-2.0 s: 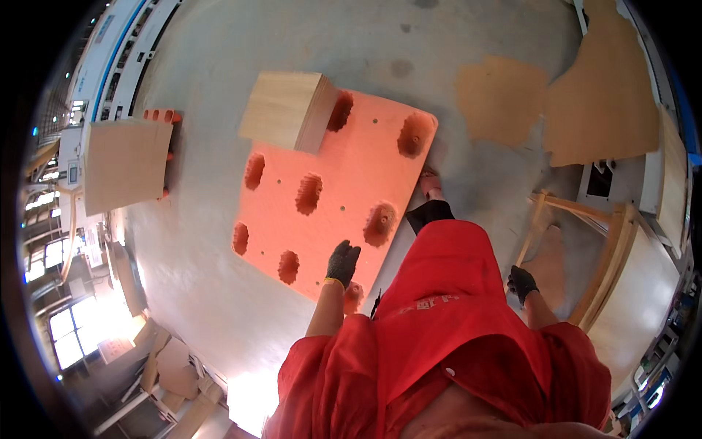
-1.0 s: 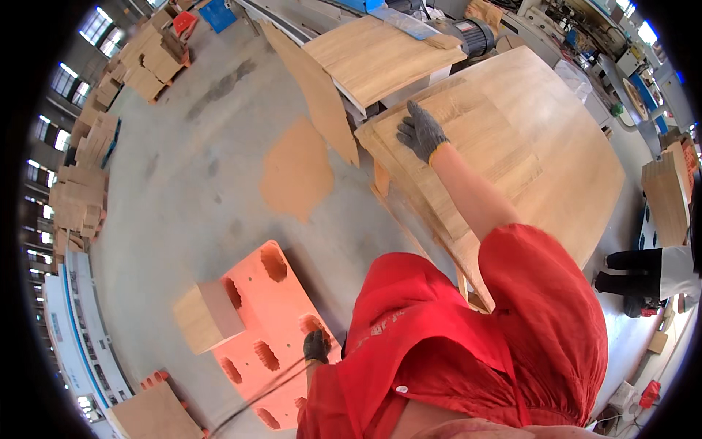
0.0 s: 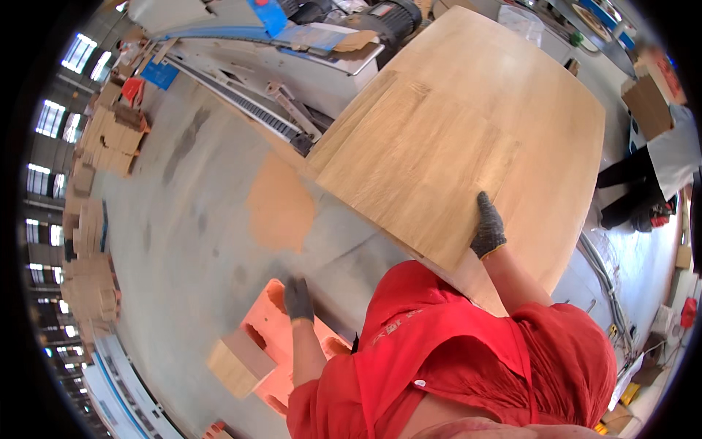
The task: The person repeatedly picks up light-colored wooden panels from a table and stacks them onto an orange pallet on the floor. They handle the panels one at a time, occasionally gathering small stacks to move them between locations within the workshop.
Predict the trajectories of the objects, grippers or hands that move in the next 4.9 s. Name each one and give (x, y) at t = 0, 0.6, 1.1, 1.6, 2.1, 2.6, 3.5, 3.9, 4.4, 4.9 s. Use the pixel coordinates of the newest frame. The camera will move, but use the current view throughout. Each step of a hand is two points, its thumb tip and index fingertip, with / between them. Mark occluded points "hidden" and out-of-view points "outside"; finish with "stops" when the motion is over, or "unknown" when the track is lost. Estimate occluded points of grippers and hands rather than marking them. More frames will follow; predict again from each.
stack of light wooden panels: (406, 170) (410, 161) (455, 219) (453, 246) (454, 240) (495, 239) (406, 241) (358, 351) (345, 349) (270, 347)
left hand: (307, 276)/(304, 278) (353, 138)/(329, 126) (400, 247)/(377, 245) (397, 290)/(393, 291) (395, 289)/(382, 279) (435, 303)/(388, 262) (325, 294)/(321, 286) (344, 416)/(347, 400) (331, 401)/(345, 392) (266, 392)/(281, 387)
right hand: (485, 193)/(476, 193) (459, 185)/(478, 184) (517, 214)/(521, 200) (515, 210)/(508, 202) (531, 229)/(532, 210) (574, 229)/(578, 209) (494, 264)/(497, 240) (407, 334)/(405, 301) (369, 304)/(373, 293) (262, 308)/(270, 298)

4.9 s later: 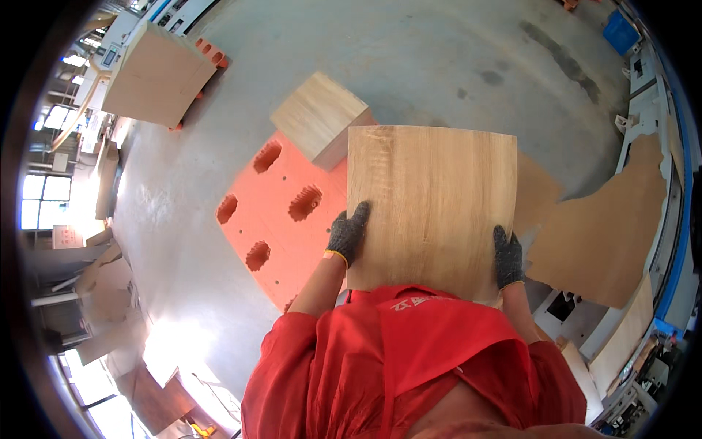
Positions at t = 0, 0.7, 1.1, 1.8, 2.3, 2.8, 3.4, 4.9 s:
stack of light wooden panels: (431, 211) (377, 33) (311, 70) (308, 136) (311, 135) (312, 126) (297, 124) (297, 130)
left hand: (364, 203)/(362, 211) (260, 31)/(290, 59) (247, 81)/(267, 97) (272, 149)/(274, 159) (267, 128)/(275, 140) (319, 160)/(310, 153) (259, 109)/(251, 115) (294, 74)/(292, 68)
right hand: (496, 229)/(496, 228) outside (341, 3)/(360, 6) (334, 98)/(344, 95) (336, 81)/(337, 82) (359, 95)/(359, 98) (364, 155)/(370, 148) (361, 134)/(368, 132)

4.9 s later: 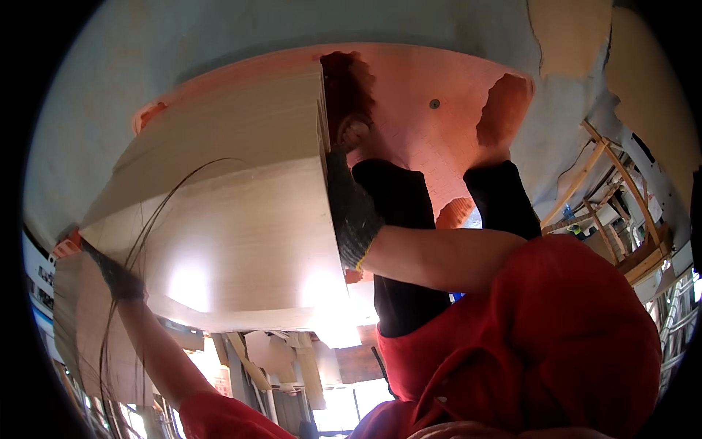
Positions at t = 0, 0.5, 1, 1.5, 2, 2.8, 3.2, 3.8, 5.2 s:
stack of light wooden panels: (225, 236) (222, 221) (236, 257) (235, 236) (244, 208) (234, 223) outside (577, 426) (577, 426)
left hand: (107, 244)/(94, 234) (213, 310)/(220, 299) (286, 297)/(297, 264) (176, 301)/(190, 279) (187, 267)/(200, 256) (263, 313)/(269, 288) (303, 299)/(308, 279) (475, 282)/(472, 279) (486, 305)/(484, 303)
right hand: (317, 141)/(322, 113) (230, 174)/(228, 153) (242, 127)/(256, 127) (364, 218)/(347, 235) (328, 246)/(316, 260) (371, 123)/(351, 84) (243, 218)/(235, 145) (575, 168)/(567, 143) (626, 320)/(640, 314)

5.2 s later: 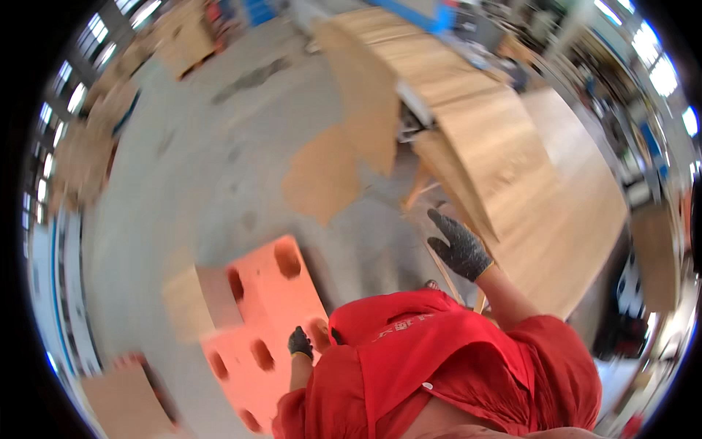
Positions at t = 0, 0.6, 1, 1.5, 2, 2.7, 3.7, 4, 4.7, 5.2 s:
stack of light wooden panels: (494, 165) (514, 192) (508, 148) (521, 179) (522, 210) (525, 255) (585, 251) (580, 272) (511, 300) (439, 289)
left hand: (298, 323)/(305, 330) (378, 223)/(378, 220) (398, 161)/(396, 159) (487, 142)/(473, 124) (479, 188)/(451, 169) (458, 244)/(441, 244) (489, 206)/(488, 208) (498, 227)/(501, 223) (452, 309)/(446, 305) (382, 335)/(386, 337)
right hand: (433, 245)/(433, 216) (529, 236)/(552, 229) (537, 192)/(527, 199) (541, 236)/(535, 249) (554, 238)/(553, 237) (572, 251)/(558, 246) (615, 305)/(621, 289) (603, 313)/(608, 300) (555, 322)/(557, 312) (522, 267)/(510, 260)

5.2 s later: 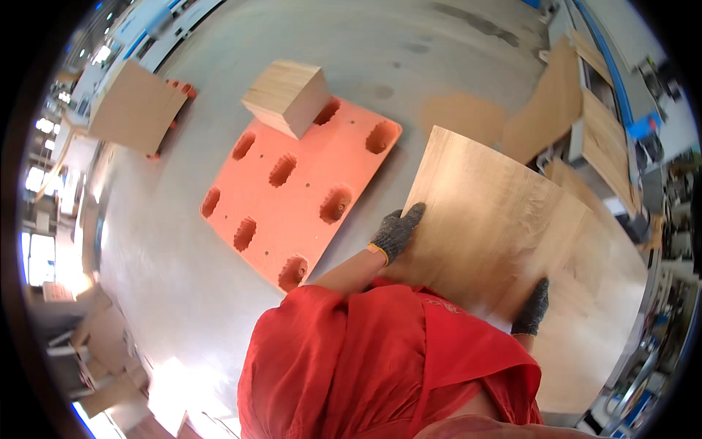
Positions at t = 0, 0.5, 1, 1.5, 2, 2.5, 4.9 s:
stack of light wooden panels: (483, 225) (416, 108) (374, 43) (288, 37) (285, 56) (289, 61) (308, 71)
left hand: (417, 207)/(409, 220) (373, 144)/(371, 163) (331, 102)/(340, 124) (256, 103)/(271, 115) (259, 108)/(271, 118) (260, 116)/(272, 127) (307, 116)/(300, 120)
right hand: (543, 280)/(537, 270) (506, 164)/(496, 169) (439, 72)/(443, 82) (319, 50)/(333, 52) (305, 65)/(313, 67) (308, 67)/(316, 68) (328, 70)/(327, 75)

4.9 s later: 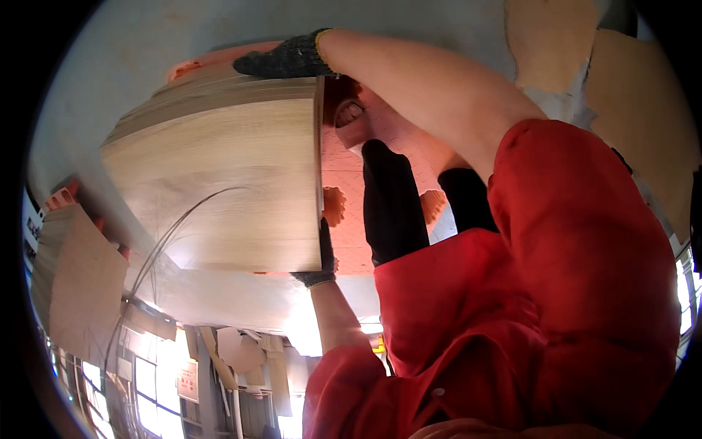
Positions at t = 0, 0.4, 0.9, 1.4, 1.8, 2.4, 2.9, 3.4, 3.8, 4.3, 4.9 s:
stack of light wooden panels: (225, 181) (221, 184) (224, 267) (224, 267) (224, 267) (224, 267) (224, 267) (224, 267) (224, 267) hidden hidden
light wooden panel: hidden hidden hidden hidden hidden (684, 271) (684, 271) (684, 271) (691, 262) (659, 281) (649, 273)
left hand: (320, 216)/(301, 212) (302, 226)/(297, 222) (377, 287)/(383, 276) (431, 287)/(426, 277) (445, 291)/(439, 280) (441, 279)/(436, 273) (503, 252)/(500, 266) (551, 249)/(536, 245) (584, 230)/(574, 237) unknown
right hand: (240, 78)/(241, 72) (266, 57)/(258, 43) (547, 174)/(548, 164) (568, 213)/(565, 219) (547, 230)/(543, 231) (580, 279)/(586, 269) (619, 298)/(630, 299) (649, 292)/(650, 273) (683, 262)/(679, 242) (640, 288)/(637, 274) (627, 283)/(618, 287)

